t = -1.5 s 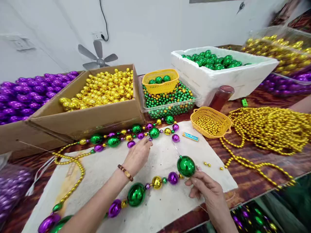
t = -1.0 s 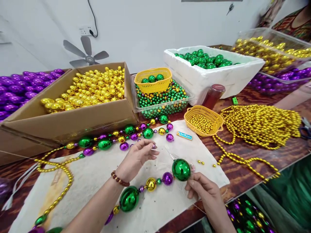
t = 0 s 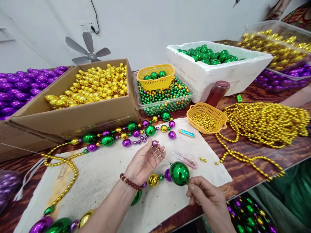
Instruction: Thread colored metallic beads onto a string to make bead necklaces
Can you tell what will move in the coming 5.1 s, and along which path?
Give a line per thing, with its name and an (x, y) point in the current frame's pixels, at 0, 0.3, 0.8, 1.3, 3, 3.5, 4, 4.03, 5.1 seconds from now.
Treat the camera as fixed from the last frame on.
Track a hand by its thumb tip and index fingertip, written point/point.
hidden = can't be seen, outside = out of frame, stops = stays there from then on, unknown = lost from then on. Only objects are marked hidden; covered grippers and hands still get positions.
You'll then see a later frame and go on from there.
long threading needle: (169, 161) (168, 160) (169, 156) (185, 139) hidden hidden hidden hidden (188, 133)
partly strung multicolor bead necklace: (136, 195) (136, 195) (136, 195) (136, 195) (131, 187) (138, 199) (132, 210) (132, 209) (136, 199)
large green bead: (179, 173) (179, 172) (177, 166) (187, 148) (182, 160) (179, 165) (174, 169) stops
small purple bead: (155, 144) (156, 143) (162, 145) hidden hidden hidden hidden hidden (165, 165)
left hand: (154, 140)/(156, 143) (155, 140)/(158, 138) (161, 143)/(163, 141) (186, 129)/(188, 130) (188, 149)/(190, 150) (173, 153)/(175, 156) (164, 158)/(167, 163) (164, 159)/(167, 163) (114, 98)/(118, 97)
right hand: (189, 183)/(188, 191) (189, 181)/(187, 190) (186, 175)/(184, 181) (191, 162)/(186, 164) unknown

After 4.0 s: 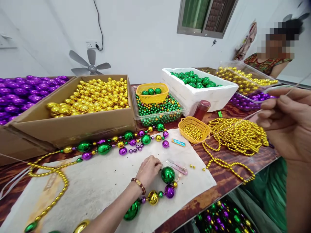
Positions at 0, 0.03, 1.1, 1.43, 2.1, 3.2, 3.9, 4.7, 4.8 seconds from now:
long threading needle: (296, 85) (294, 83) (180, 142) (179, 137) (177, 128) (134, 128) (133, 169) stops
medium gold bead: hidden hidden hidden hidden hidden (123, 166) (118, 148) (118, 148) (120, 149)
left hand: (159, 165)/(161, 169) (159, 165)/(161, 169) (121, 110)/(123, 109) (115, 98)/(112, 98) (120, 87)/(114, 83) (122, 165)/(125, 158) (114, 146)/(117, 146) (113, 147)/(118, 139) (116, 148)/(121, 140)
right hand: (272, 98)/(270, 91) (268, 99)/(265, 92) (182, 156)/(180, 154) unknown

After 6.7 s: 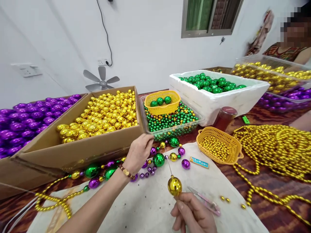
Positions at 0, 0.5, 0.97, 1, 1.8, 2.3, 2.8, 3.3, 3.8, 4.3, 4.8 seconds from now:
long threading needle: (169, 165) (169, 165) (169, 164) (167, 165) (151, 185) (153, 182) (151, 181) (173, 173) (180, 168) (160, 183) (157, 191)
medium gold bead: (174, 186) (174, 186) (174, 186) (173, 187) (163, 203) (160, 194) (163, 213) (171, 202) stops
small green bead: hidden hidden (159, 137) (159, 137) (140, 163) (147, 172) (160, 215) hidden hidden hidden hidden
medium purple bead: (186, 164) (186, 164) (186, 164) (186, 164) (186, 164) (186, 164) (186, 164) (186, 164) (181, 166) (141, 167) (136, 161)
left hand: (153, 140)/(156, 139) (163, 123)/(161, 120) (160, 132)/(163, 130) (158, 137)/(161, 134) (140, 161)/(143, 161) (146, 168)/(150, 166) (151, 174)/(154, 171) (180, 158)/(183, 156) (183, 170)/(185, 164) (134, 166)/(138, 157) (128, 159)/(133, 160)

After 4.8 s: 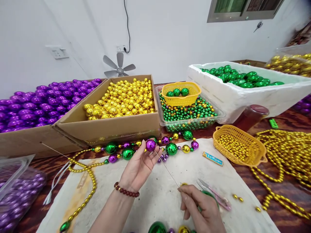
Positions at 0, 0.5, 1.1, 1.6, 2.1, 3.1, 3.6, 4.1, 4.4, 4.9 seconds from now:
long threading needle: (171, 175) (169, 171) (176, 157) (177, 157) (178, 158) (170, 165) (173, 148) (189, 145) (205, 141) (221, 131)
partly strung multicolor bead necklace: (157, 228) (157, 228) (157, 228) (157, 228) (157, 228) (157, 228) outside outside outside outside
medium purple bead: (151, 146) (155, 148) (181, 174) (182, 174) (182, 175) (176, 174) (179, 171) (179, 183) (178, 189) (181, 192)
small gold bead: hidden hidden hidden hidden hidden (164, 152) (177, 158) hidden hidden hidden
left hand: (146, 141)/(150, 143) (151, 145)/(155, 142) (169, 157)/(172, 154) (181, 110)/(179, 108) (184, 115)/(185, 115) (163, 152)/(166, 146) (178, 152)/(182, 156) (189, 158)/(189, 167) (191, 165)/(191, 174) (195, 171)/(195, 177)
right hand: (184, 195)/(178, 197) (183, 192)/(178, 197) (187, 185)/(180, 188) unknown

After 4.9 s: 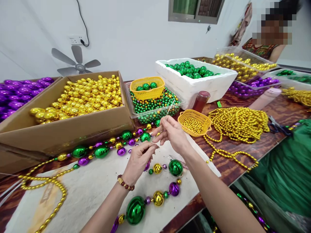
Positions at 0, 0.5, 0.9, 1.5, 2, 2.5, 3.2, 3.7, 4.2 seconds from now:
long threading needle: (169, 111) (162, 108) (200, 36) (197, 10) (174, 14) outside (172, 57) (157, 75) (153, 96)
partly strung multicolor bead necklace: (135, 210) (137, 211) (142, 217) (137, 227) outside (130, 228) (124, 226) (124, 220) (135, 200)
medium purple bead: (147, 166) (147, 168) (150, 167) (148, 169) (152, 171) stops
small gold bead: hidden hidden hidden (142, 170) (145, 174) (147, 172) (145, 176) stops
left hand: (156, 147)/(158, 152) (157, 150)/(158, 151) (155, 157)/(157, 159) (145, 165)/(143, 168) (146, 170)/(145, 173) (147, 171)/(149, 175) (145, 170)/(147, 174) (142, 170)/(144, 175) (141, 165)/(142, 173)
right hand: (160, 120)/(159, 126) (157, 120)/(156, 126) (190, 67)/(187, 79) (187, 33)/(181, 54) (170, 49)/(163, 55) (177, 53)/(170, 60) (175, 79)/(169, 83) (160, 100)/(156, 101) (157, 117)/(152, 117)

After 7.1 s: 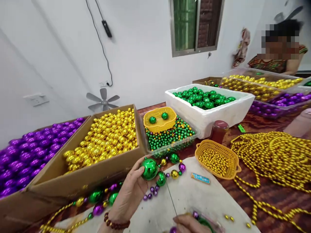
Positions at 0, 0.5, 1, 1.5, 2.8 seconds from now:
long threading needle: hidden hidden hidden (157, 215) (161, 187)
large green bead: (149, 169) (135, 182) (133, 184) (138, 193) (166, 208)
left hand: (145, 165)/(150, 155) (130, 178)/(137, 174) (129, 183)/(133, 170) (134, 195)/(136, 174) (159, 204)/(158, 186)

